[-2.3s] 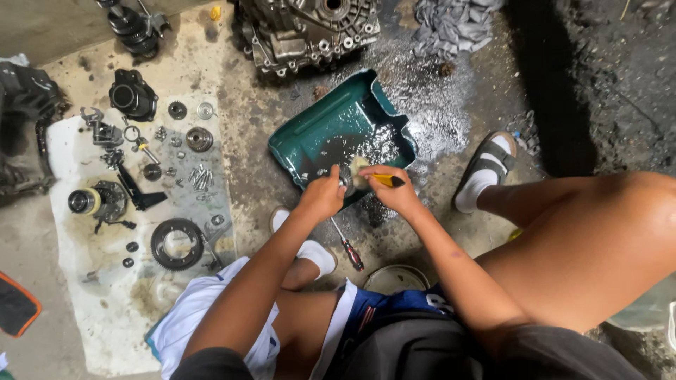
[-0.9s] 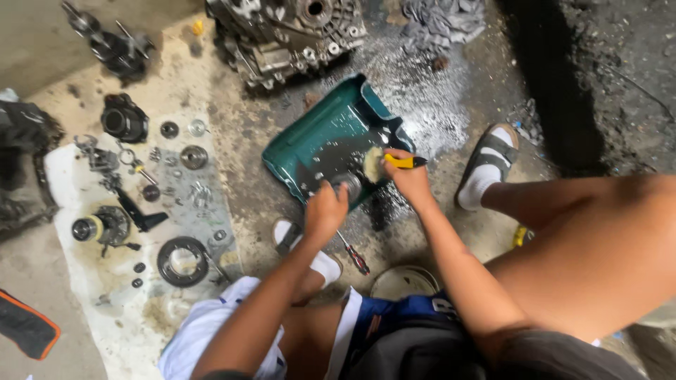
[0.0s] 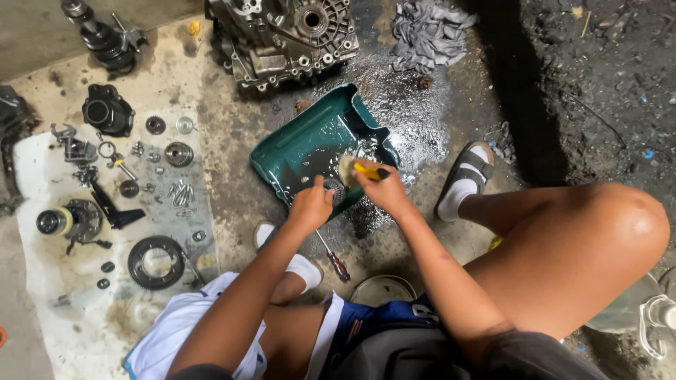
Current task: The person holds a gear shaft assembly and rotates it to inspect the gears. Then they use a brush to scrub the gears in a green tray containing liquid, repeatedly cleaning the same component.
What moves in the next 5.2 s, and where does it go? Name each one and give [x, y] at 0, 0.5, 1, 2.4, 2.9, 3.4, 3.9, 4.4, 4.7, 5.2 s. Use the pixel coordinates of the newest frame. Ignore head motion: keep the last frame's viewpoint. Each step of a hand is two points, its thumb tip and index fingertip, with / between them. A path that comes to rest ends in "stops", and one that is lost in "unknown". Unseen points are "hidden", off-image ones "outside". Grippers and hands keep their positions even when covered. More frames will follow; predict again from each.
metal gear shaft assembly: [332, 191] [343, 190] [329, 188] [324, 191] [330, 189] [330, 187] [328, 190] [317, 201] [318, 201] [311, 195]
yellow-handled brush: [363, 171] [379, 164] [361, 178] [354, 169] [377, 161] [357, 178] [355, 178] [334, 192] [352, 184] [348, 182]
left hand: [333, 188]/[321, 180] [348, 191]/[330, 181] [322, 179]/[308, 179] [332, 188]/[317, 182] [322, 178]/[318, 185] [326, 182]/[312, 178] [321, 182]/[313, 185] [317, 197]/[306, 199] [323, 199]/[305, 189] [322, 194]/[304, 181]
right hand: [347, 173]/[346, 160] [363, 157]/[362, 149] [355, 177]/[345, 163] [337, 164]/[347, 160] [361, 153]/[366, 147] [352, 185]/[346, 163] [352, 181]/[345, 159] [331, 189]/[322, 174] [349, 190]/[333, 168] [336, 183]/[337, 172]

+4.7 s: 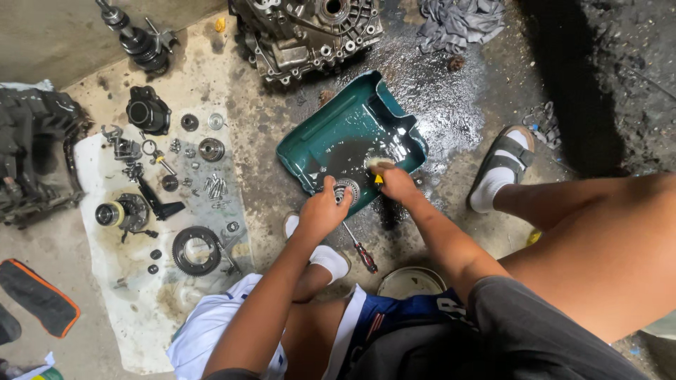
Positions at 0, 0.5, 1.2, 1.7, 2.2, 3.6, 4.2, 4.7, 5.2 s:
yellow-handled brush: [378, 174] [373, 174] [373, 180] [371, 171] [371, 169] [386, 170] [368, 183] [370, 180] [372, 180]
left hand: [349, 191]/[332, 180] [348, 185]/[330, 172] [350, 182]/[327, 168] [352, 179]/[330, 177] [353, 188]/[328, 165] [347, 190]/[323, 180] [349, 197]/[325, 174] [346, 200]/[338, 175] [346, 200]/[328, 171]
right hand: [376, 180]/[359, 158] [361, 175]/[362, 163] [364, 178]/[363, 166] [362, 175]/[360, 163] [358, 176]/[356, 165] [384, 153]/[380, 153] [372, 189]/[365, 181] stops

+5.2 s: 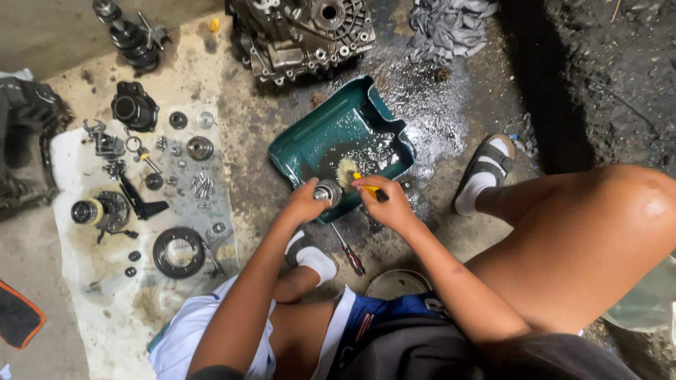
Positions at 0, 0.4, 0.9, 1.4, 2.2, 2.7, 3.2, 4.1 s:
metal gear shaft assembly: [326, 193] [325, 193] [332, 193] [330, 189] [329, 185] [333, 187] [330, 188] [318, 178]
yellow-handled brush: [361, 182] [356, 188] [368, 167] [379, 186] [367, 188] [378, 172] [375, 174] [357, 186]
left hand: [335, 202]/[318, 174] [336, 197]/[315, 173] [340, 192]/[321, 177] [338, 188]/[319, 181] [339, 178]/[322, 172] [347, 182]/[325, 170] [336, 177]/[320, 175] [327, 169]/[312, 163]
right hand: [360, 193]/[353, 187] [359, 194]/[351, 188] [364, 174]/[356, 160] [367, 186]/[365, 181] [361, 190]/[358, 176] [367, 168]/[366, 154] [363, 166]/[360, 156] [349, 184]/[344, 172]

